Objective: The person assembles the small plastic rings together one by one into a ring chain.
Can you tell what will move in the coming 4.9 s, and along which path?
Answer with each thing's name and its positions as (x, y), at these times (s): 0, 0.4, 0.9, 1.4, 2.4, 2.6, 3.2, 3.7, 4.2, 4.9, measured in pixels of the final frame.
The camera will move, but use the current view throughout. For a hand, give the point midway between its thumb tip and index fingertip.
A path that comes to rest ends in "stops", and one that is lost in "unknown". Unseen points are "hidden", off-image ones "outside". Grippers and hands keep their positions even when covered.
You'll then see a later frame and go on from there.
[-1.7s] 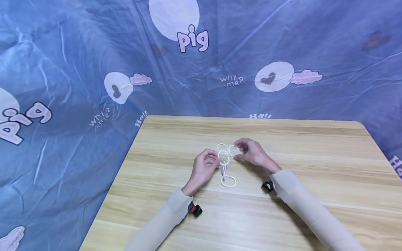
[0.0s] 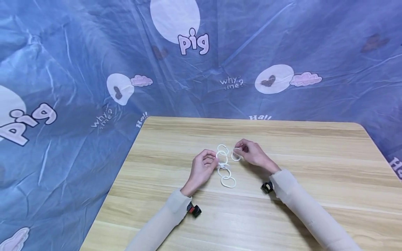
cream plastic ring: (237, 155) (237, 155) (236, 156) (234, 154) (227, 154) (226, 154) (223, 154) stops
right hand: (240, 151) (245, 151) (245, 153) (243, 152) (235, 152) (233, 152) (231, 152) stops

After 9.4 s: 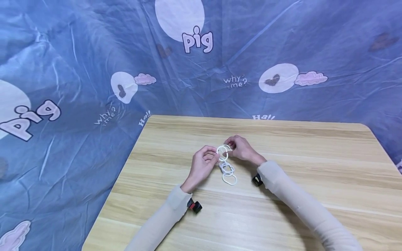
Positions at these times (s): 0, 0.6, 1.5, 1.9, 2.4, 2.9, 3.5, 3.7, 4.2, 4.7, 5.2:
cream plastic ring: (227, 149) (230, 151) (237, 153) (239, 152) (238, 149) (235, 148) (233, 147) (232, 147) (231, 147) (231, 146) (233, 142)
right hand: (229, 151) (232, 152) (245, 150) (248, 151) (247, 146) (244, 146) (241, 145) (241, 145) (240, 146) (241, 145) (243, 139)

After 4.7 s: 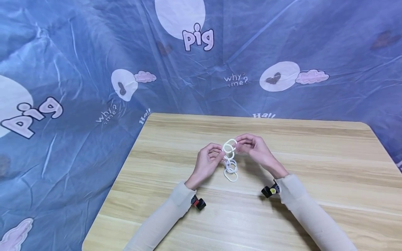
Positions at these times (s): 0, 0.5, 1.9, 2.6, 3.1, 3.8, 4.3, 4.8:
chain of plastic rings: (231, 167) (231, 166) (230, 168) (233, 171) (233, 170) (230, 161) (229, 156) (228, 152)
cream plastic ring: (228, 151) (227, 151) (234, 151) (246, 148) (252, 146) (258, 144) (261, 146) (260, 149)
cream plastic ring: (231, 146) (232, 141) (237, 141) (250, 136) (259, 135) (270, 135) (274, 139) (273, 146)
left hand: (228, 153) (228, 152) (230, 174) (226, 177) (223, 180) (219, 167) (217, 160) (214, 152)
right hand: (240, 144) (243, 139) (247, 139) (260, 134) (270, 133) (281, 133) (285, 137) (284, 146)

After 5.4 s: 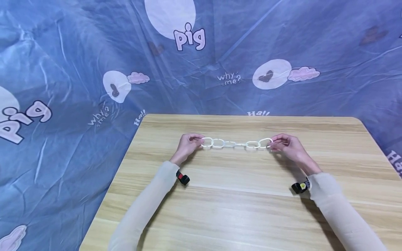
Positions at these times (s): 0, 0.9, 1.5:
right hand: (277, 144) (270, 143) (268, 142)

